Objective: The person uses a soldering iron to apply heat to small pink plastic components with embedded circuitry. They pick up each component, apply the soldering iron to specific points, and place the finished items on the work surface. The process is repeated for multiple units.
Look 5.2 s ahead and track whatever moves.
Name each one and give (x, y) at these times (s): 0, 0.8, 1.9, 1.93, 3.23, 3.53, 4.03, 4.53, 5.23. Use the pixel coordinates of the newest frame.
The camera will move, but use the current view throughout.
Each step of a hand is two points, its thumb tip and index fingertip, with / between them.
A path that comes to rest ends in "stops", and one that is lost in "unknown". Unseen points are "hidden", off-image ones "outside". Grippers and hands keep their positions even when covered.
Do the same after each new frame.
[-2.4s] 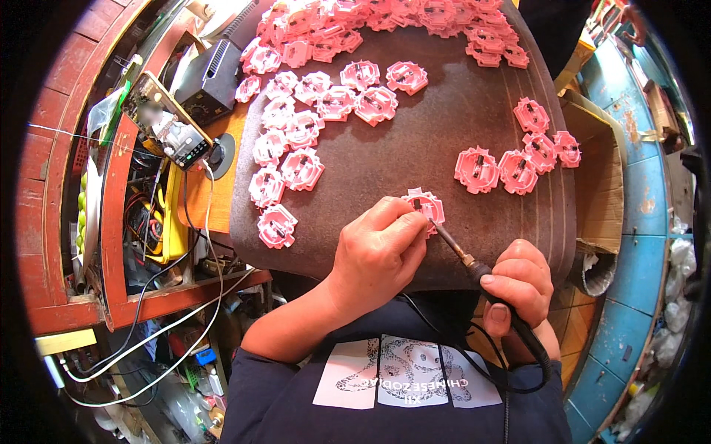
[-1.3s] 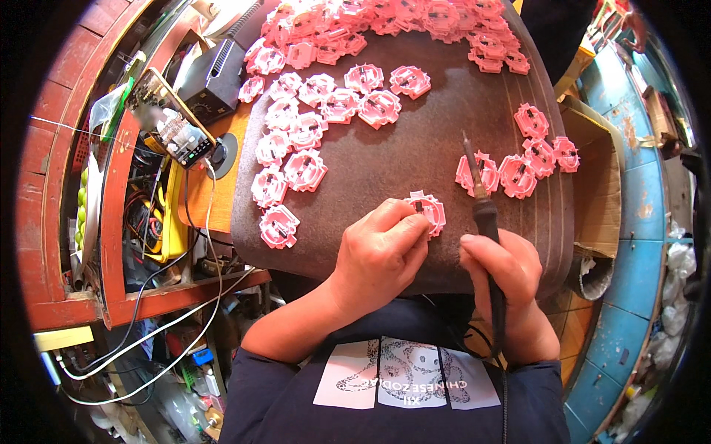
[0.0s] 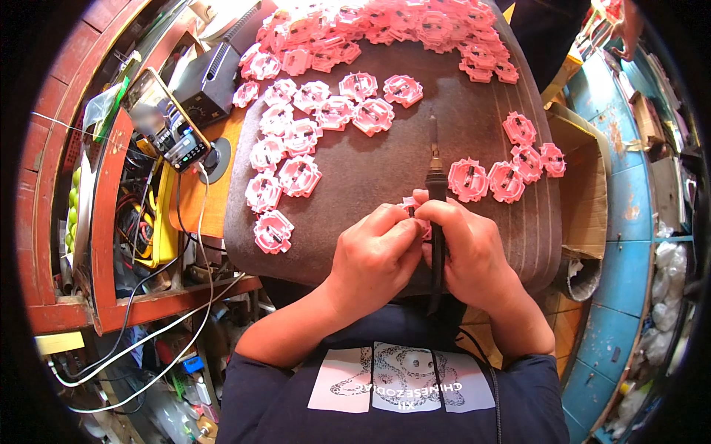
black soldering iron: (437, 183) (477, 147) (593, 156) (595, 153) (469, 215) (455, 218) (458, 216) (465, 223) (463, 206)
pink plastic component: (417, 216) (448, 183) hidden hidden hidden hidden hidden hidden hidden
pink plastic component: (273, 232) (273, 232) (278, 232) (286, 234) (405, 227) (416, 226) (414, 230) (415, 228) (413, 218)
pink plastic component: (468, 180) (493, 168) hidden hidden hidden hidden hidden hidden hidden
left hand: (414, 237)/(419, 229) (403, 239)/(407, 221) (290, 256)/(274, 233) (293, 257)/(281, 233) (380, 260)/(408, 228) (393, 262)/(420, 227) (210, 146)/(160, 135) (345, 238)/(327, 203) (415, 245)/(425, 231)
right hand: (427, 234)/(419, 205) (469, 198)/(460, 165) (568, 168)/(582, 145) (568, 171)/(583, 149) (423, 262)/(440, 238) (415, 259)/(422, 242) (423, 253)/(428, 240) (430, 255)/(433, 247) (434, 246)/(435, 230)

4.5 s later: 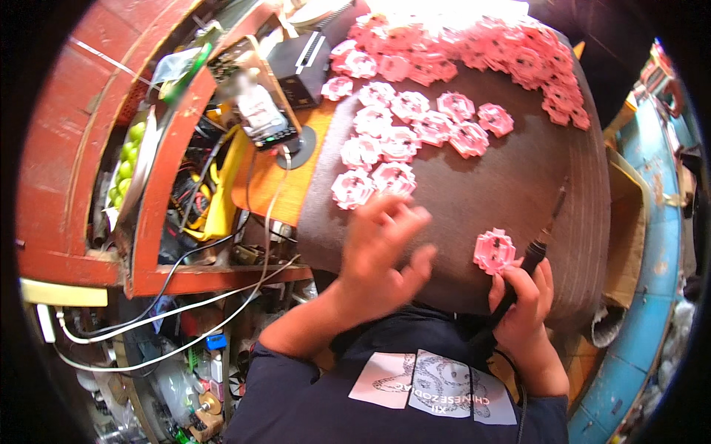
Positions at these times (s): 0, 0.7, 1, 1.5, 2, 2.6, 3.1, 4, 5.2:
black soldering iron: (534, 253) (536, 237) (547, 244) (528, 258) (548, 261) (526, 297) (526, 307) stops
left hand: (426, 250)/(422, 213) (485, 266)/(498, 255) (487, 262)/(499, 249) (485, 259)/(492, 249) (482, 260)/(493, 249) (482, 261)/(492, 251) (477, 262)/(488, 252) stops
right hand: (496, 277)/(506, 270) (503, 269)/(512, 255) (500, 275)/(516, 261) (483, 286)/(498, 271) (504, 296)/(528, 280) (513, 320)/(526, 306) (517, 333)/(527, 313) stops

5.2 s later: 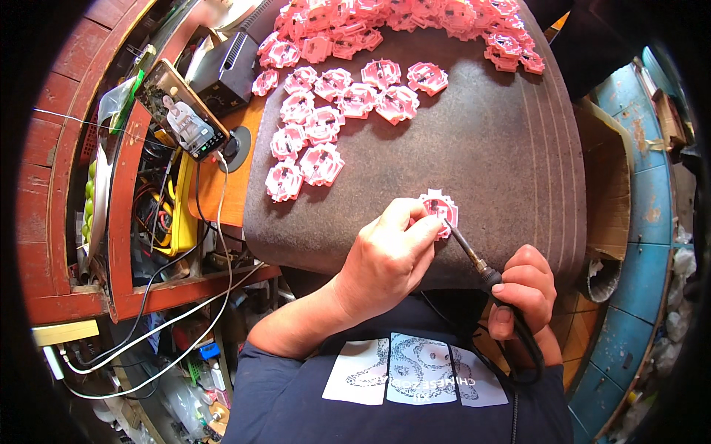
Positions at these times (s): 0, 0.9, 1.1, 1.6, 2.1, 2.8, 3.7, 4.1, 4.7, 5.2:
black soldering iron: (492, 280) (481, 249) (481, 246) (482, 246) (485, 240) (485, 193) (460, 177) (462, 178) (510, 168) (558, 171)
pink plastic component: (438, 212) (429, 216) (430, 216) (430, 215) (431, 215) (436, 215) (439, 210) (437, 210) (476, 198) (510, 178)
pink plastic component: (321, 164) (321, 164) (321, 164) (321, 164) (321, 164) (321, 164) (321, 164) (321, 164) (323, 164) (379, 187)
left hand: (432, 240)/(441, 221) (418, 238)/(427, 224) (419, 241)/(427, 225) (424, 238)/(429, 225) (426, 240)/(431, 224) (437, 237)/(442, 224) (436, 239)/(444, 222) (441, 237)/(443, 224) (362, 196)/(353, 177) (392, 225)/(389, 185)
right hand: (488, 308)/(497, 287) (464, 275)/(481, 263) (467, 273)/(480, 261) (469, 270)/(479, 260) (471, 268)/(484, 256) (443, 253)/(460, 215) (439, 243)/(436, 200) (443, 240)/(438, 201) (481, 220)/(487, 184) (506, 212)/(530, 179)

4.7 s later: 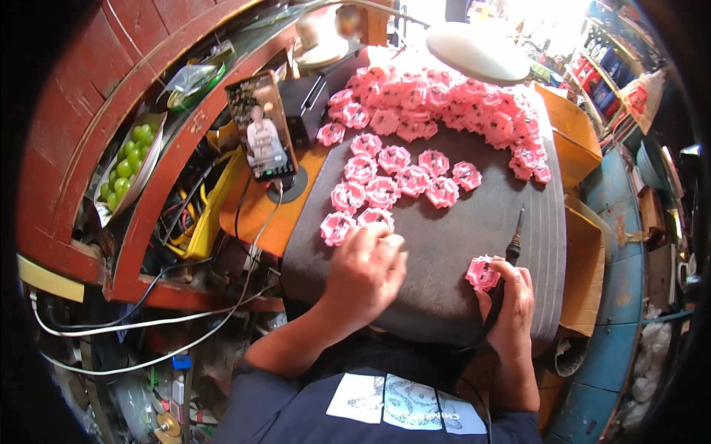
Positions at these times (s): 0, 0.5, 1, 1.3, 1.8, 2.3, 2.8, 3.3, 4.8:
black soldering iron: (512, 253) (547, 257) (474, 268) (471, 268) (482, 267) (472, 268) (490, 261) (494, 257) (489, 325)
pink plastic component: (483, 273) (511, 260) stops
pink plastic component: (375, 223) (411, 253) (447, 278) stops
left hand: (399, 257)/(400, 241) (413, 285)/(420, 252) (430, 308)/(445, 284) (430, 308)/(443, 287) (429, 305)/(450, 278) (429, 307)/(452, 274) (444, 303)/(458, 285) (450, 296)/(460, 281) (438, 297)/(453, 285)
right hand: (482, 291)/(494, 263) (503, 286)/(526, 262) (444, 306)/(453, 284) (446, 302)/(449, 282) (450, 301)/(460, 281) (445, 305)/(448, 280) (460, 295)/(468, 280) (464, 294)/(474, 277) (489, 352)/(497, 331)

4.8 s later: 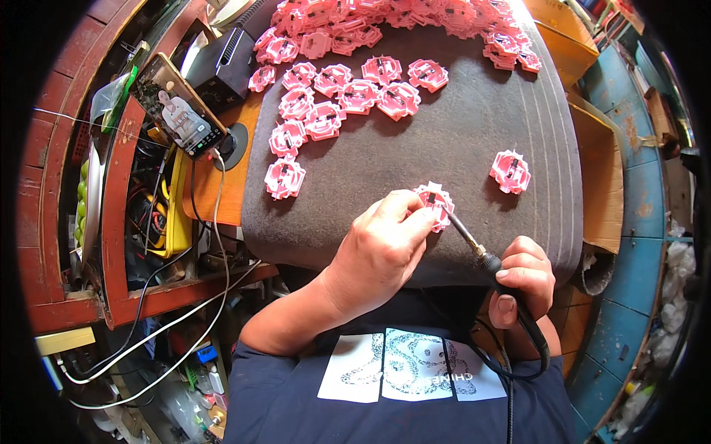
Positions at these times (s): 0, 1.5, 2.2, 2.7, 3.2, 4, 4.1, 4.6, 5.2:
black soldering iron: (490, 264) (492, 265) (488, 177) (470, 168) (467, 168) (528, 154) (532, 154) (476, 193) (492, 176)
pink plastic component: (433, 205) (432, 205) (433, 205) (434, 204) (432, 205) (485, 175) stops
pink plastic component: (284, 178) (284, 178) (284, 178) (284, 178) (284, 178) (295, 181) (300, 185) (428, 203) (434, 199)
left hand: (422, 233)/(436, 216) (421, 231)/(431, 216) (426, 235)/(434, 216) (425, 234)/(429, 218) (426, 234)/(432, 214) (306, 207)/(294, 175) (313, 214)/(302, 179) (412, 236)/(434, 196) (433, 234)/(445, 210)
right hand: (493, 302)/(503, 272) (491, 293)/(502, 274) (442, 242)/(454, 197) (433, 232)/(438, 185) (432, 231)/(436, 189) (482, 202)/(492, 165) (485, 202)/(497, 165) (436, 239)/(438, 219) (447, 227)/(457, 204)

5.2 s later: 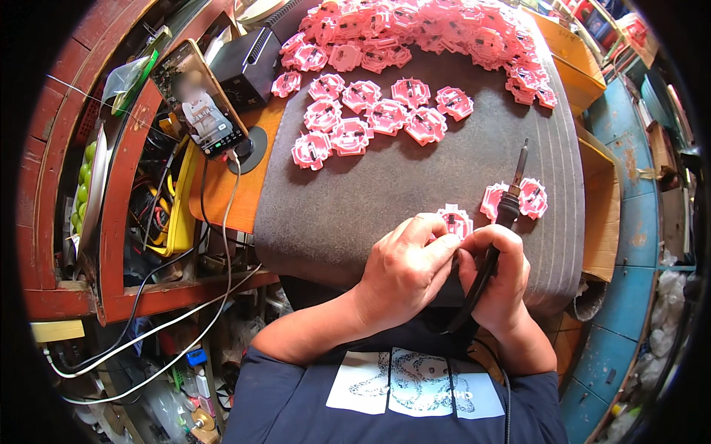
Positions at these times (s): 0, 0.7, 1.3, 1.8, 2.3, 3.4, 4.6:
black soldering iron: (509, 208) (510, 238) (522, 239) (501, 290) (497, 290) (490, 197) (485, 196)
right hand: (461, 251)/(475, 231) (459, 269)/(468, 257) (495, 303)/(516, 255) (499, 311)/(505, 299) (496, 310)/(499, 298) (455, 257)/(468, 213) (454, 253)/(464, 209)

